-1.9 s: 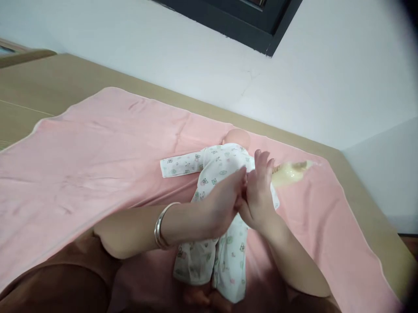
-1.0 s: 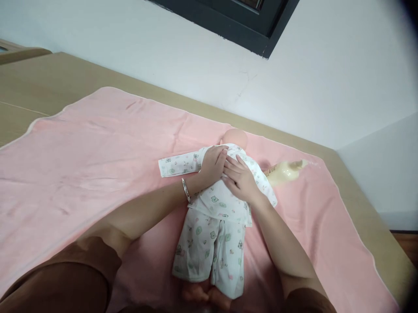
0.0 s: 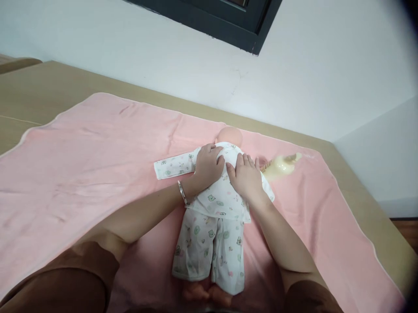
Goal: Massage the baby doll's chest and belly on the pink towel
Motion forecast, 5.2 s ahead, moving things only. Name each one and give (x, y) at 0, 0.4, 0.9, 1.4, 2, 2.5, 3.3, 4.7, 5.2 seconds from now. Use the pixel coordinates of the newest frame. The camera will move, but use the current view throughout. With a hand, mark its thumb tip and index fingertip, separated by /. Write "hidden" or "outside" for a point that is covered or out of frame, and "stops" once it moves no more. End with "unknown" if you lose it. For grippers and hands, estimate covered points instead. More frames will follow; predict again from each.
left hand: (219, 156)/(223, 149) (225, 157)/(224, 148) (224, 159)/(224, 150) (224, 160)/(227, 158) (226, 160)/(226, 158) (222, 159)/(224, 150) (223, 160)/(227, 156) (224, 164)/(228, 155) (225, 163)/(227, 152)

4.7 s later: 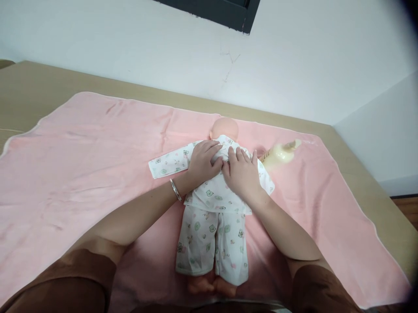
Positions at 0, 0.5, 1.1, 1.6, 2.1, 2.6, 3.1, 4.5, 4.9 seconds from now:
right hand: (225, 161)/(230, 147) (225, 158)/(229, 142) (225, 157)/(229, 142) (224, 157)/(229, 142) (224, 159)/(229, 143) (225, 156)/(229, 141) (225, 158)/(228, 143) (225, 157)/(228, 140) (220, 162)/(219, 147)

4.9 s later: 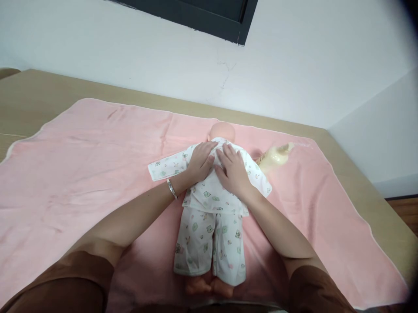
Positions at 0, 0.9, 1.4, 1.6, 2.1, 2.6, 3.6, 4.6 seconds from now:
left hand: (213, 156)/(219, 145) (215, 152)/(218, 142) (247, 146)/(268, 156) (260, 139)/(275, 149) (254, 154)/(273, 165) (239, 169)/(262, 181) (241, 185)/(271, 186) (209, 128)/(219, 132)
right hand: (218, 165)/(216, 150) (215, 167)/(216, 150) (291, 159)/(279, 149) (297, 151)/(286, 144) (290, 150)/(280, 157) (265, 157)/(264, 137) unknown

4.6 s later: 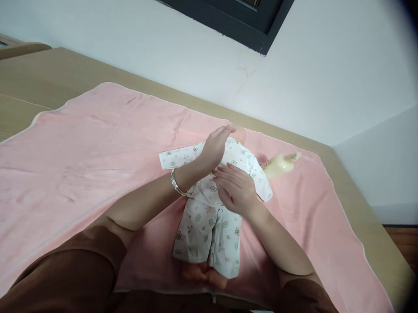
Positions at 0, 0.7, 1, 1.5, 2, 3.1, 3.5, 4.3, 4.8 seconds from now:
left hand: (227, 125)/(235, 131) (217, 138)/(225, 141) (217, 138)/(225, 141) (218, 140)/(225, 142) (226, 154)/(231, 146) (229, 155)/(232, 153) (228, 155)/(232, 149) (227, 153)/(228, 144) (228, 154)/(228, 143)
right hand: (222, 187)/(211, 181) (221, 169)/(226, 153) (230, 160)/(229, 148) (225, 163)/(220, 153) (232, 157)/(240, 149) (231, 161)/(235, 148) stops

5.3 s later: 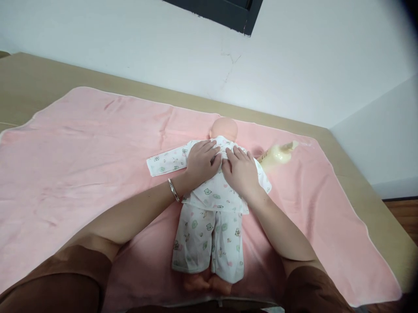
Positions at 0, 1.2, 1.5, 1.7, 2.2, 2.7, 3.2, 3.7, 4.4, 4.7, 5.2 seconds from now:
right hand: (225, 160)/(226, 148) (225, 160)/(225, 147) (226, 158)/(230, 145) (225, 158)/(227, 141) (225, 159)/(229, 145) (224, 159)/(229, 144) (225, 161)/(226, 147) (225, 157)/(226, 142) (225, 159)/(227, 144) (227, 159)/(228, 148) (222, 158)/(228, 138)

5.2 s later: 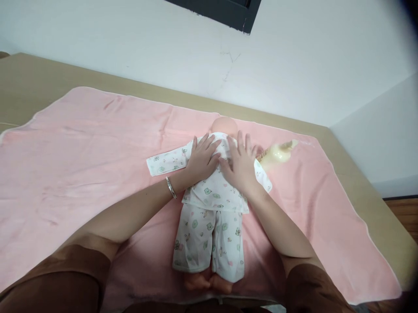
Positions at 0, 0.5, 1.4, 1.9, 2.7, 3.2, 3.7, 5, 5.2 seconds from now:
left hand: (217, 153)/(221, 142) (216, 154)/(220, 145) (237, 149)/(241, 146) (279, 134)/(287, 144) (233, 155)/(247, 158) (218, 144)/(252, 150) (218, 160)/(246, 166) (207, 139)/(206, 128) (207, 139)/(209, 129)
right hand: (221, 157)/(227, 137) (223, 159)/(219, 147) (289, 150)/(283, 129) (302, 151)/(287, 140) (276, 153)/(285, 122) (200, 268)/(180, 240) (200, 249)/(202, 187) (217, 165)/(220, 149) (216, 164)/(212, 149)

